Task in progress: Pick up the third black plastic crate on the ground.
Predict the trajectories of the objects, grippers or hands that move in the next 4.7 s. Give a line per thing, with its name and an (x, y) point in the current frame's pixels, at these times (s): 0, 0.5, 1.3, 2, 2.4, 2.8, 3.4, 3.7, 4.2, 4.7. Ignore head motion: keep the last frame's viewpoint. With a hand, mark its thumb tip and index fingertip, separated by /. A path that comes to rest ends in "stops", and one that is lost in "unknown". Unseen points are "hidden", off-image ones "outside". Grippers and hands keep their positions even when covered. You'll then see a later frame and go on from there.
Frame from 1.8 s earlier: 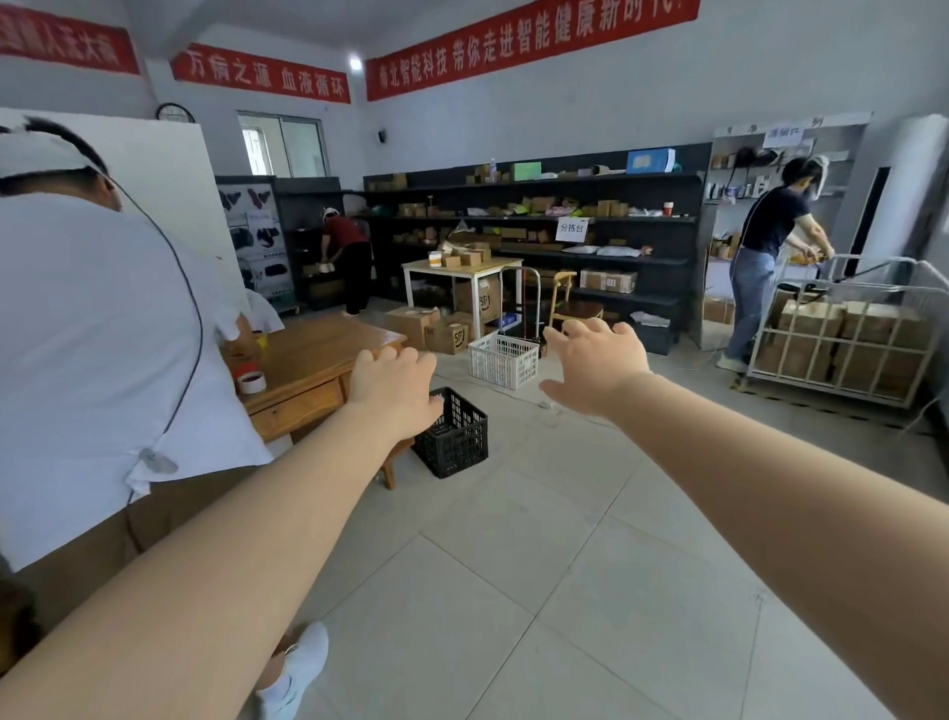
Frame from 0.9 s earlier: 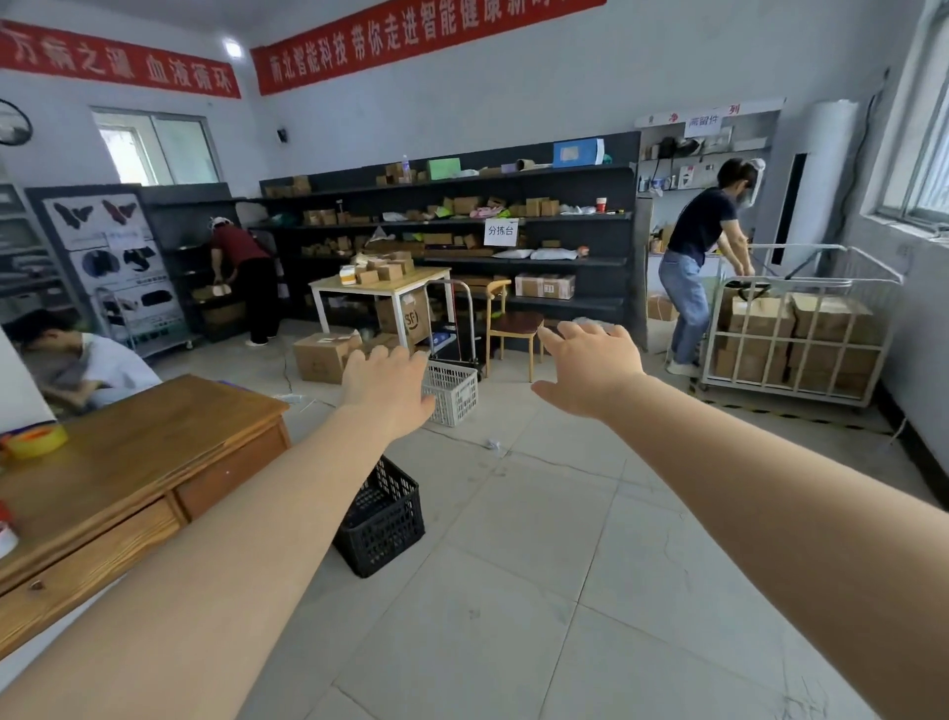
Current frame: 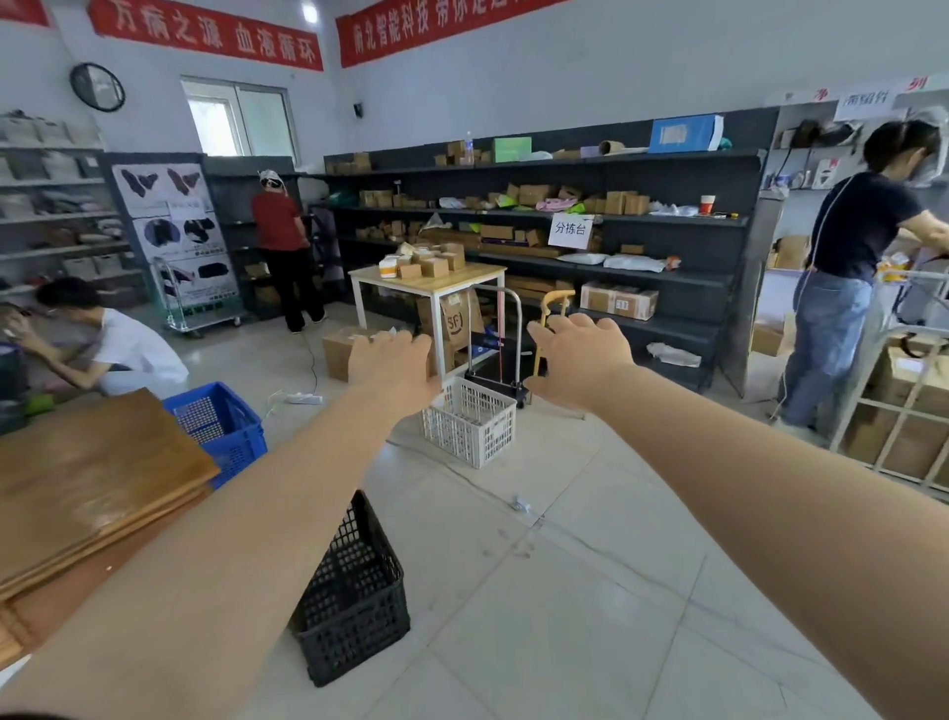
black plastic crate: (347, 589) (347, 589) (347, 589) (347, 589) (347, 589) (347, 589) (347, 589) (337, 584) (337, 584) (372, 525)
left hand: (441, 374)/(425, 338) (440, 299)/(426, 282) (344, 276)/(323, 267) (307, 295)/(284, 292) (298, 340)/(275, 343) (285, 426)/(266, 440) (340, 533)/(336, 551) (354, 584)/(356, 603) (334, 612)/(351, 597) (374, 540)/(389, 530)
right hand: (520, 375)/(528, 319) (494, 296)/(495, 269) (385, 270)/(374, 254) (330, 281)/(313, 267) (308, 321)/(286, 312) (291, 393)/(269, 394) (319, 478)/(306, 482) (324, 504)/(317, 500) (300, 508)/(320, 513) (308, 460)/(330, 464)

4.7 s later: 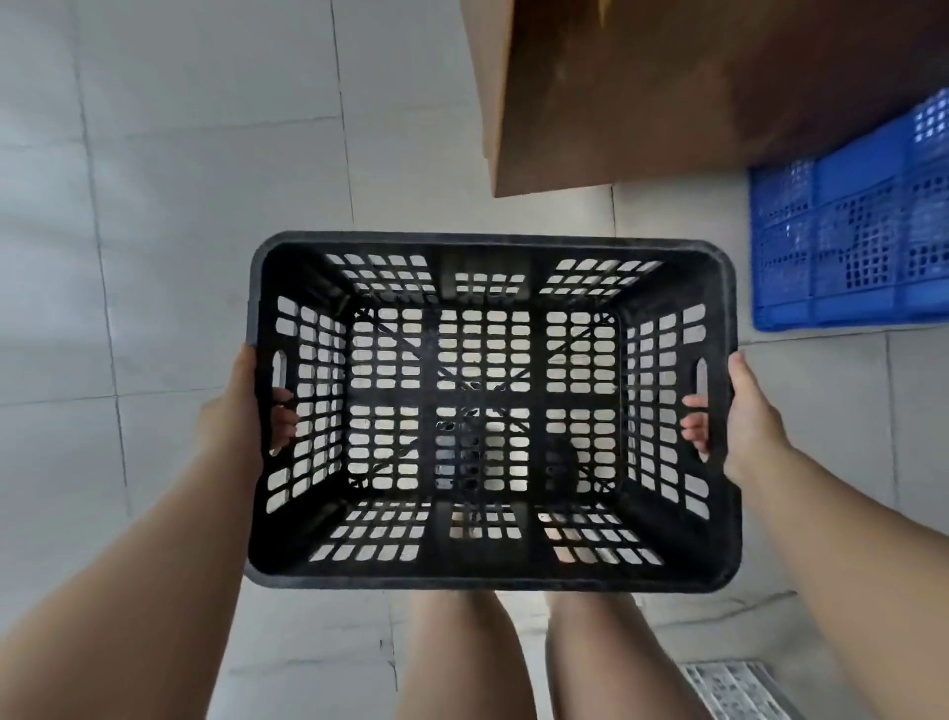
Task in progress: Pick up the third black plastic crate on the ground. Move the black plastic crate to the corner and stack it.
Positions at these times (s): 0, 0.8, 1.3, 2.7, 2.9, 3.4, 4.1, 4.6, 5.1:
black plastic crate: (489, 407) outside outside outside outside outside outside hidden outside

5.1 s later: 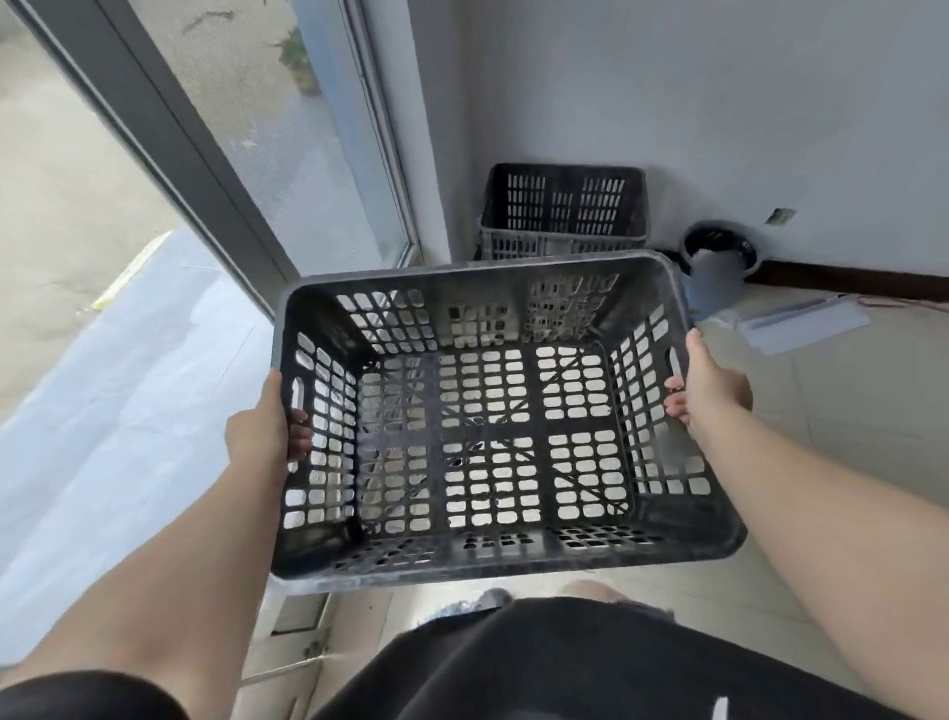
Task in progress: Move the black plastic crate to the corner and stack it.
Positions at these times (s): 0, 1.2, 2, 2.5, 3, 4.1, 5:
black plastic crate: (492, 425) (578, 28) (583, 41) (589, 53) (588, 55) outside outside
left hand: (279, 368)/(305, 415) (450, 99)/(455, 132) (484, 82)/(489, 106) (490, 91)/(496, 108) (489, 94)/(496, 114) (552, 1)/outside outside
right hand: (697, 328)/(671, 384) (698, 101)/(676, 139) (685, 83)/(673, 119) (684, 88)/(669, 111) (685, 93)/(669, 117) (666, 11)/(672, 0) outside

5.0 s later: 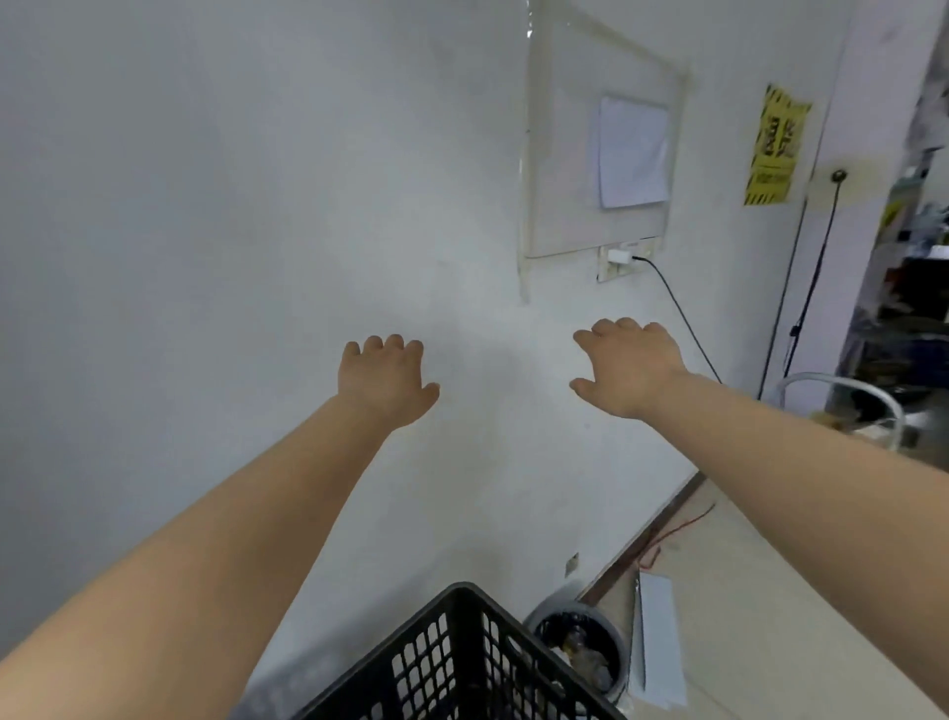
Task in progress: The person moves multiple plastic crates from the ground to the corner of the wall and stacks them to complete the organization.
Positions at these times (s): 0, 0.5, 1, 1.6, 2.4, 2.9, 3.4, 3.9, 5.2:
left hand: (435, 376)/(411, 345) (761, 352)/(723, 306) outside unknown
right hand: (568, 373)/(577, 333) outside unknown

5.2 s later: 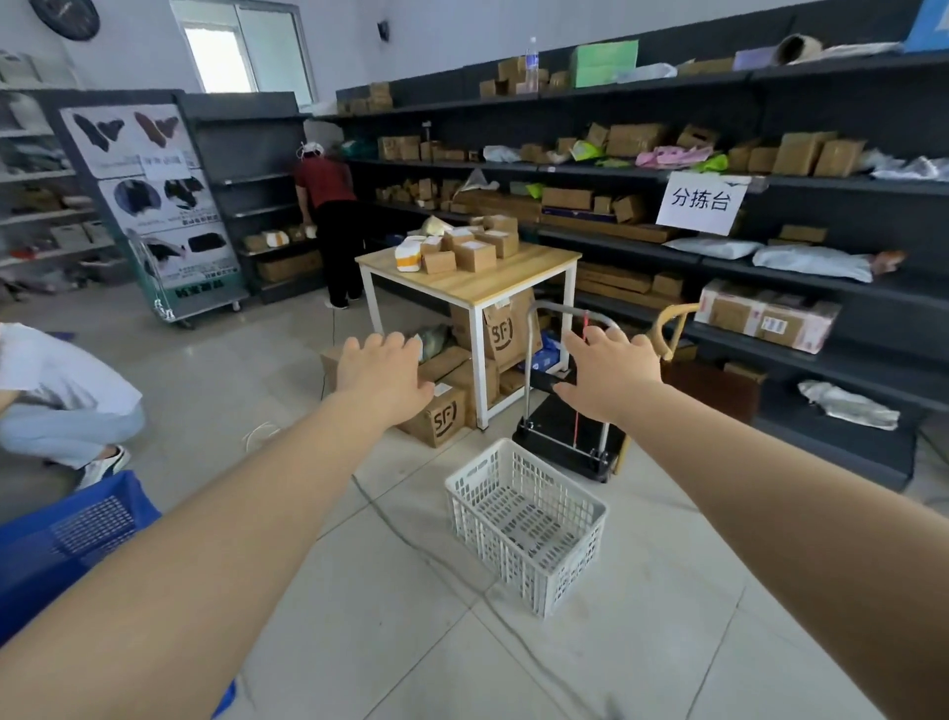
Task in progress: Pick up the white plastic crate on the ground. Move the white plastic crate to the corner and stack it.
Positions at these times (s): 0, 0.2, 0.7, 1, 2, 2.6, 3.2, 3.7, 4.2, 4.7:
white plastic crate: (525, 521) (525, 521) (525, 521) (525, 521) (525, 521) (519, 519) (509, 466) (526, 447) (597, 515) (749, 686)
left hand: (435, 372)/(414, 343) (433, 342)/(420, 320) (465, 324)/(460, 310) (485, 334)/(484, 323) (484, 449)/(479, 443) (488, 450)/(484, 466) (483, 393)/(477, 410) (520, 354)/(508, 371) (631, 384)/(607, 402) (851, 486)/(799, 509)
right hand: (554, 379)/(564, 326) (532, 353)/(547, 314) (542, 341)/(561, 319) (565, 361)/(582, 348) (567, 516)/(588, 525) (590, 534)/(573, 543) (586, 462)/(567, 494) (608, 475)/(573, 488) (672, 619)/(615, 613) outside

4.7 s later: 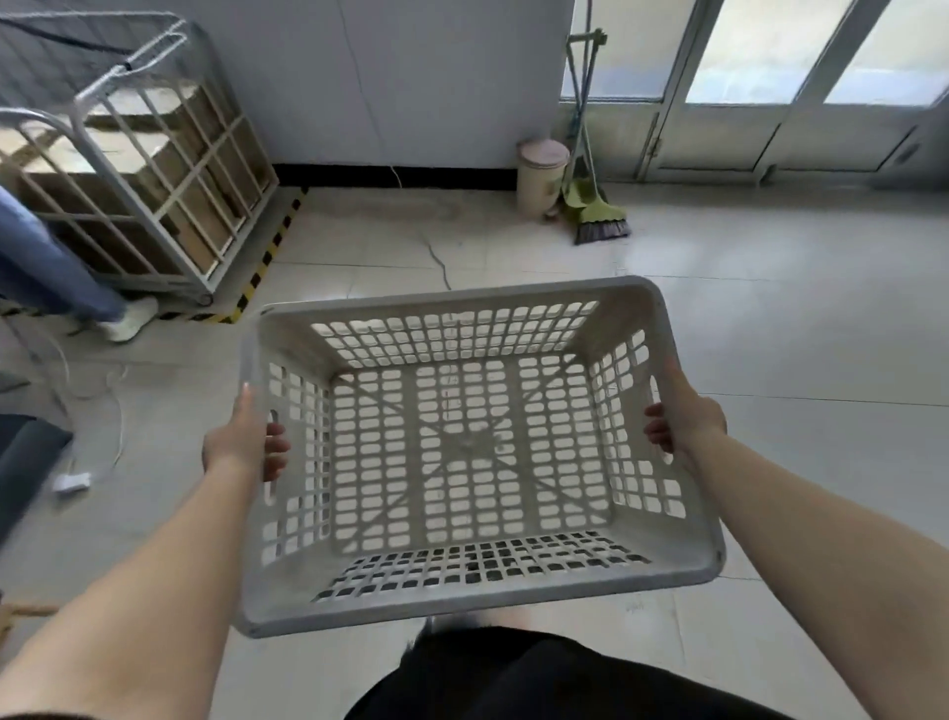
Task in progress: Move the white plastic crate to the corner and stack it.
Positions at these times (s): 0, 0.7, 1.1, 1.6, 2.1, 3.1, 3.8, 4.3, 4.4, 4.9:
white plastic crate: (472, 453) (612, 248) (694, 182) (766, 130) (863, 97) outside outside outside outside outside
left hand: (239, 374)/(274, 428) (501, 140)/(502, 174) (605, 81)/(601, 113) (702, 36)/(696, 66) (822, 1)/(807, 28) outside outside outside outside outside
right hand: (660, 346)/(647, 414) (799, 221)/(762, 267) (877, 154)/(835, 197) (940, 106)/(893, 144) outside outside outside outside outside outside

